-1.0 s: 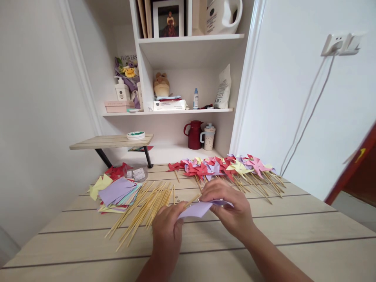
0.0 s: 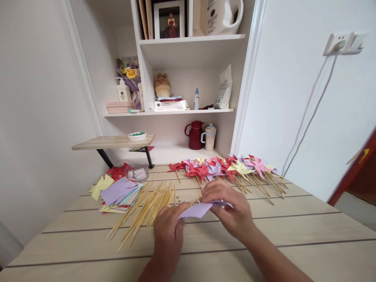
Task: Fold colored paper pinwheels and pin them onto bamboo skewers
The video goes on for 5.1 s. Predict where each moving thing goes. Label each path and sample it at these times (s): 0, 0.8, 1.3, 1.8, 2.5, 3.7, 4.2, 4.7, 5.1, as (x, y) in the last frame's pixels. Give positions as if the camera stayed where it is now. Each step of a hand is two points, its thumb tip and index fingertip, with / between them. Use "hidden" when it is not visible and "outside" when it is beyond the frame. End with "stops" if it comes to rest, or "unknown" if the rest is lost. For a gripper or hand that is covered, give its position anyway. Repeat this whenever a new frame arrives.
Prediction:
purple paper pinwheel: (202, 208) (202, 209) (204, 214) (205, 214) (195, 255) (195, 255) (200, 265) (194, 219) (195, 196)
bamboo skewer: (193, 202) (195, 203) (193, 208) (194, 207) (187, 205) (169, 194) stops
left hand: (180, 213)/(189, 204) (180, 214)/(190, 207) (181, 214)/(190, 206) (183, 212)/(188, 207) (179, 204)/(183, 202) (169, 199)/(172, 199) (174, 200)/(176, 200) unknown
right hand: (205, 202)/(202, 203) (207, 204)/(204, 203) (208, 205)/(204, 203) (209, 206)/(203, 201) (200, 197)/(195, 191) (195, 247)/(193, 241) (190, 262)/(191, 249) (189, 206)/(196, 206) (193, 181)/(202, 187)

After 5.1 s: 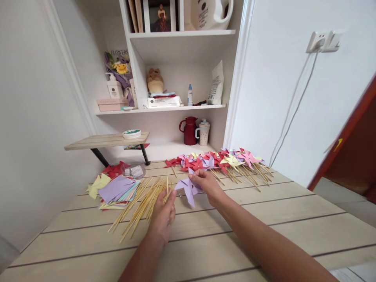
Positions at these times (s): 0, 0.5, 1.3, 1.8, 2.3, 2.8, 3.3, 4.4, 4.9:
purple paper pinwheel: (190, 187) (186, 187) (191, 195) (191, 199) (190, 200) (203, 185) (196, 197) stops
bamboo skewer: (167, 189) hidden hidden (179, 196) (179, 195) (170, 187) (172, 192) (186, 192) (190, 196)
right hand: (188, 174)/(196, 180) (187, 176)/(192, 182) (191, 196)/(197, 186) (192, 197)/(194, 195) (193, 195)/(192, 196) (200, 186)/(201, 186) (197, 196)/(196, 197) (202, 199)/(196, 199) (199, 197)/(196, 197)

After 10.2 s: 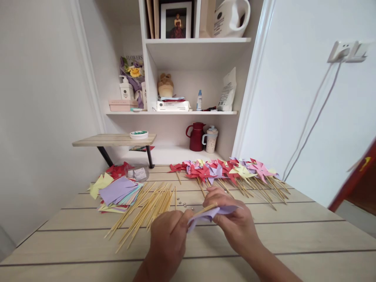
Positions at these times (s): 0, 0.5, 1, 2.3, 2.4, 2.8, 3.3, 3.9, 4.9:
purple paper pinwheel: (209, 213) (211, 222) (211, 223) (211, 219) (210, 219) (211, 219) (211, 218) (204, 212) (171, 185)
bamboo skewer: (200, 212) (201, 213) (201, 213) (202, 216) (202, 216) (202, 211) (199, 211) (197, 206) (174, 216)
left hand: (188, 221)/(193, 217) (188, 217)/(195, 207) (188, 217)/(193, 209) (191, 220)/(196, 210) (191, 221)/(196, 211) (192, 216)/(196, 209) (189, 214)/(194, 209) (187, 210)/(192, 210) (178, 197)/(178, 194)
right hand: (206, 212)/(206, 214) (209, 211)/(209, 208) (215, 215)/(210, 210) (215, 219)/(215, 214) (213, 219)/(215, 214) (213, 216)/(211, 200) (216, 208)/(211, 205) (210, 200)/(209, 203) (180, 218)/(184, 212)

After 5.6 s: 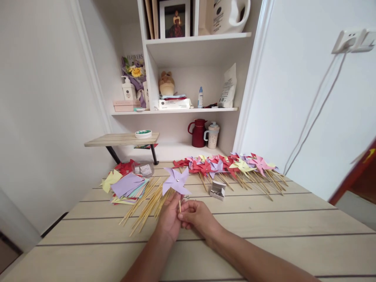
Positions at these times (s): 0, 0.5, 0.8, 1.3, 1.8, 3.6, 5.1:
purple paper pinwheel: (176, 182) (176, 181) (178, 182) (181, 176) (222, 151) (185, 157) (185, 162)
bamboo skewer: (180, 204) (180, 208) (181, 206) (185, 200) (219, 173) (187, 169) (186, 172)
left hand: (181, 191)/(182, 192) (182, 192)/(184, 195) (184, 191)/(186, 195) (188, 193)/(188, 194) (198, 204)/(199, 209) (202, 219)/(204, 223) (203, 218)/(204, 222)
right hand: (175, 216)/(180, 215) (181, 205)/(182, 209) (177, 215)/(183, 214) (182, 206)/(187, 209) (216, 175)/(218, 179) (185, 165)/(189, 163) (183, 177)/(185, 173)

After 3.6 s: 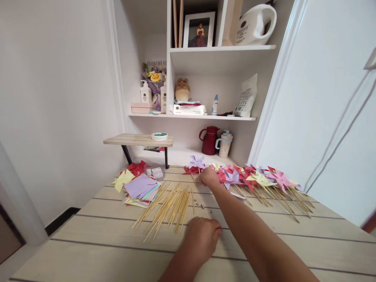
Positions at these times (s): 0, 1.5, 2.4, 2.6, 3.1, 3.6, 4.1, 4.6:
left hand: (220, 232)/(221, 236) (220, 231)/(221, 236) (194, 202)/(198, 199) (175, 192)/(178, 190) (141, 183)/(141, 177) (144, 191)/(142, 188) stops
right hand: (198, 172)/(202, 170) (196, 184)/(198, 180) (220, 198)/(215, 198) (220, 199)/(213, 199) (219, 199)/(213, 199) (219, 200)/(213, 201) (217, 202)/(211, 204) (213, 208)/(208, 212)

